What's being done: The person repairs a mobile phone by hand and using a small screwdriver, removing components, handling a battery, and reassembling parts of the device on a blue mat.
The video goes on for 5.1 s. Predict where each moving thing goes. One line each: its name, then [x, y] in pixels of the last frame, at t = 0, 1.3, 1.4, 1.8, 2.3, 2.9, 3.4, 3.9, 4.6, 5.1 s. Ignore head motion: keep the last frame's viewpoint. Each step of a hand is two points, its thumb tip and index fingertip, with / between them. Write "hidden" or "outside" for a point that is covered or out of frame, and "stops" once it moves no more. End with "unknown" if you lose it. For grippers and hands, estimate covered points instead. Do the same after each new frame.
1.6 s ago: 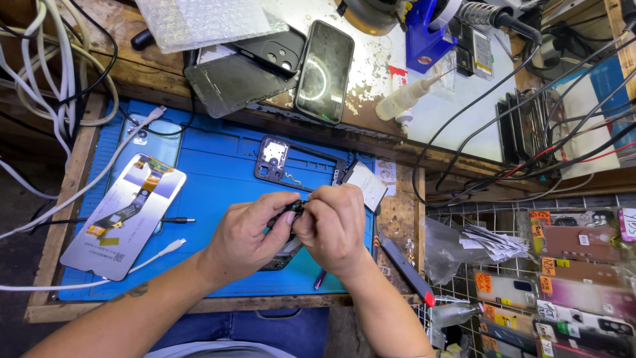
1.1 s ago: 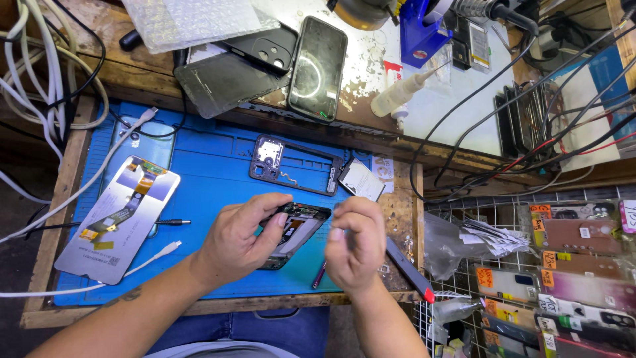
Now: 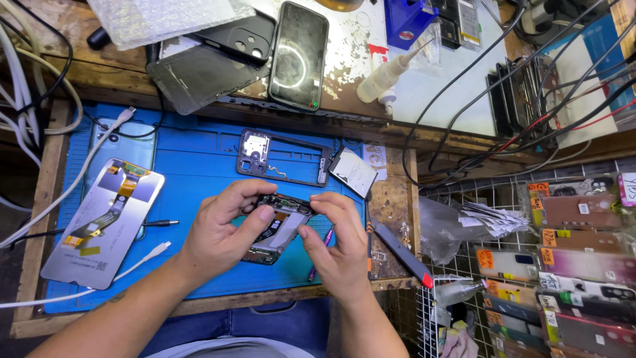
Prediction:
opened phone body with exposed circuit boards: [274, 230] [272, 243] [271, 244] [267, 244] [267, 249] [273, 247] [274, 247] [277, 245] [265, 242] [268, 237]
small purple screwdriver: [321, 253] [354, 198] [330, 194] [318, 191] [307, 184] [319, 181] [321, 184] [349, 195] [265, 231] [300, 222]
left hand: [268, 212]/[275, 190] [271, 223]/[276, 209] [269, 222]/[275, 206] [268, 222]/[275, 206] [269, 224]/[278, 206] [272, 224]/[279, 207] [272, 222]/[279, 208] [275, 220]/[280, 206] [273, 207]/[274, 189] [270, 207]/[276, 190]
right hand: [303, 229]/[315, 206] [348, 206]/[371, 175] [327, 201]/[349, 169] [315, 198]/[337, 167] [306, 189]/[322, 155] [316, 187]/[333, 155] [318, 188]/[333, 156] [334, 202]/[347, 178] [279, 214]/[274, 200] [298, 210]/[297, 200]

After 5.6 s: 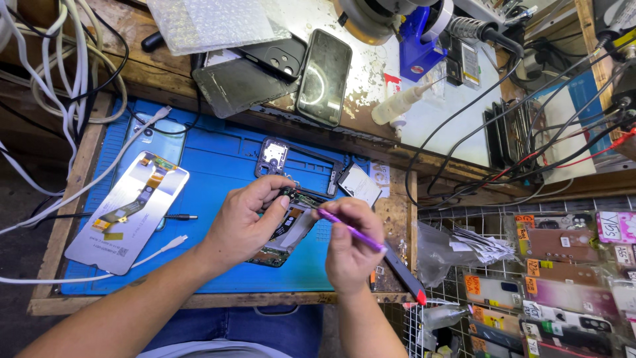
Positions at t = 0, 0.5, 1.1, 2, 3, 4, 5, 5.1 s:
small purple screwdriver: [345, 228] [326, 233] [326, 233] [331, 227] [326, 233] [315, 241] [300, 248] [296, 249]
right hand: [339, 227]/[345, 211] [315, 226]/[320, 221] [314, 226]/[320, 221] [320, 220]/[325, 216] [311, 224]/[322, 219] [303, 229]/[310, 227] [291, 236]/[297, 226] [286, 237]/[289, 228]

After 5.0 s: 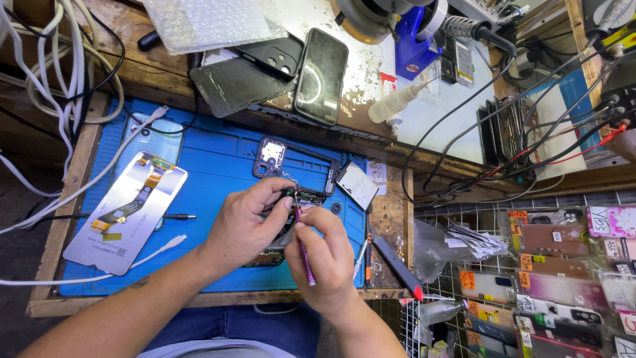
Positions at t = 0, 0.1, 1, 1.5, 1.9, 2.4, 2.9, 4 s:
opened phone body with exposed circuit boards: [281, 231] [279, 230] [279, 229] [281, 229] [280, 230] [294, 235] [282, 245] [278, 247]
small purple screwdriver: [303, 246] [299, 246] [301, 243] [305, 243] [320, 235] [374, 183] [357, 195] [356, 202]
left hand: [289, 202]/[292, 187] [289, 200]/[292, 186] [285, 196]/[288, 186] [286, 199]/[289, 187] [286, 198]/[288, 188] [299, 213]/[314, 202] [298, 226]/[317, 214] [300, 227]/[317, 214]
right hand: [294, 234]/[300, 224] [289, 235]/[293, 225] [296, 229]/[297, 225] [296, 231]/[303, 225] [308, 227]/[314, 219] [364, 186]/[376, 165] [352, 204]/[356, 176] [350, 208]/[356, 188]

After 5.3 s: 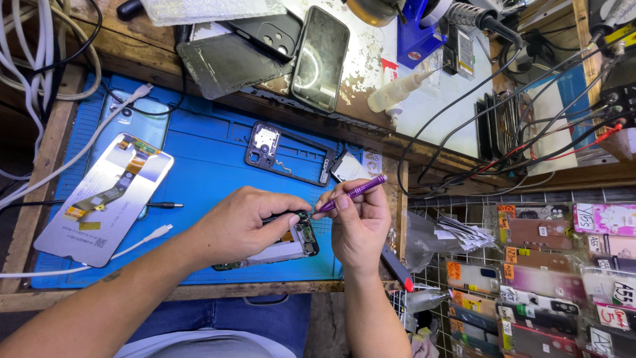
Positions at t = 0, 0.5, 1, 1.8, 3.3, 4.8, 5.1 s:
opened phone body with exposed circuit boards: [270, 244] [270, 244] [269, 244] [269, 244] [270, 225] stops
small purple screwdriver: [349, 195] [351, 197] [356, 201] [350, 202] [374, 297] [359, 325] [401, 326]
left hand: [294, 221]/[312, 212] [294, 220]/[311, 211] [294, 221]/[310, 212] [294, 220]/[311, 209] [283, 198]/[293, 187] [285, 197]/[294, 185] [285, 192]/[294, 181]
right hand: [343, 198]/[348, 185] [346, 202]/[352, 188] [349, 204]/[356, 192] [342, 203]/[351, 196] [363, 286]/[373, 289] [359, 320]/[356, 313] [399, 319]/[403, 308]

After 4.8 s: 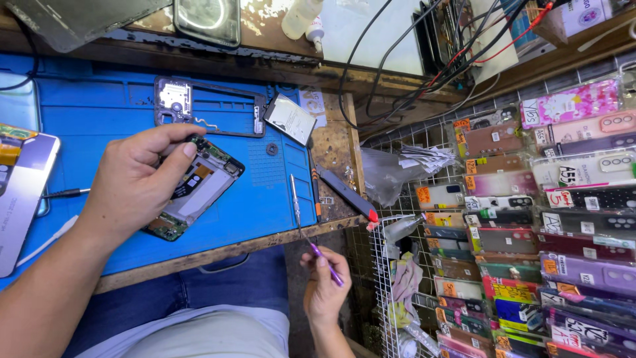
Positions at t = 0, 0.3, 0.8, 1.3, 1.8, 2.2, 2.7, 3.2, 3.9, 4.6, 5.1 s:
opened phone body with exposed circuit boards: [193, 189] [192, 185] [190, 185] [191, 185] [194, 184] [189, 176] [175, 173] [174, 171] [184, 167] stops
small purple screwdriver: [324, 263] [366, 254] [348, 252] [364, 249] [366, 249] [344, 222] [270, 186] [266, 191] [259, 198] [259, 198] hidden
left hand: [193, 149]/[203, 134] [192, 144]/[201, 129] [187, 140]/[196, 125] [185, 138]/[193, 123] [190, 137]/[197, 123] [174, 130]/[182, 114] [162, 129]/[171, 112] [163, 132]/[172, 114] [174, 132]/[184, 110] [176, 136]/[185, 112] [174, 128]/[187, 117]
right hand: [324, 259]/[322, 253] [364, 248]/[367, 237] [342, 244]/[348, 230] [367, 248]/[359, 234] [372, 248]/[363, 240] [330, 216]/[334, 199] [271, 191]/[275, 168] [196, 136]/[180, 118] [209, 133]/[187, 110] [210, 134]/[189, 113] [208, 138]/[184, 112]

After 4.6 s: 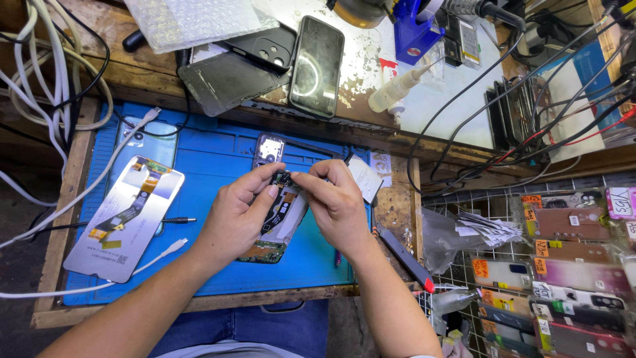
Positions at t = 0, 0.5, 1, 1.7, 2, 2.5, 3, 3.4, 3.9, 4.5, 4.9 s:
opened phone body with exposed circuit boards: [278, 218] [276, 219] [278, 222] [276, 226] [277, 227] [276, 228] [273, 228] [272, 228] [268, 228] [271, 227] [273, 215]
left hand: [276, 190]/[286, 170] [277, 183]/[287, 175] [278, 189]/[287, 180] [277, 189]/[282, 183] [273, 194]/[285, 181] [277, 198]/[284, 183] [275, 197]/[279, 184] [275, 197]/[278, 185] [272, 196]/[275, 186] [273, 195]/[275, 184] [260, 177]/[265, 169]
right hand: [304, 192]/[294, 174] [302, 195]/[292, 174] [296, 190]/[291, 184] [288, 205]/[296, 189] [285, 202]/[299, 189] [285, 199]/[297, 187] [284, 198]/[294, 185] [282, 198]/[294, 185] [277, 195]/[291, 184] [278, 194]/[291, 183] [302, 184]/[308, 160]

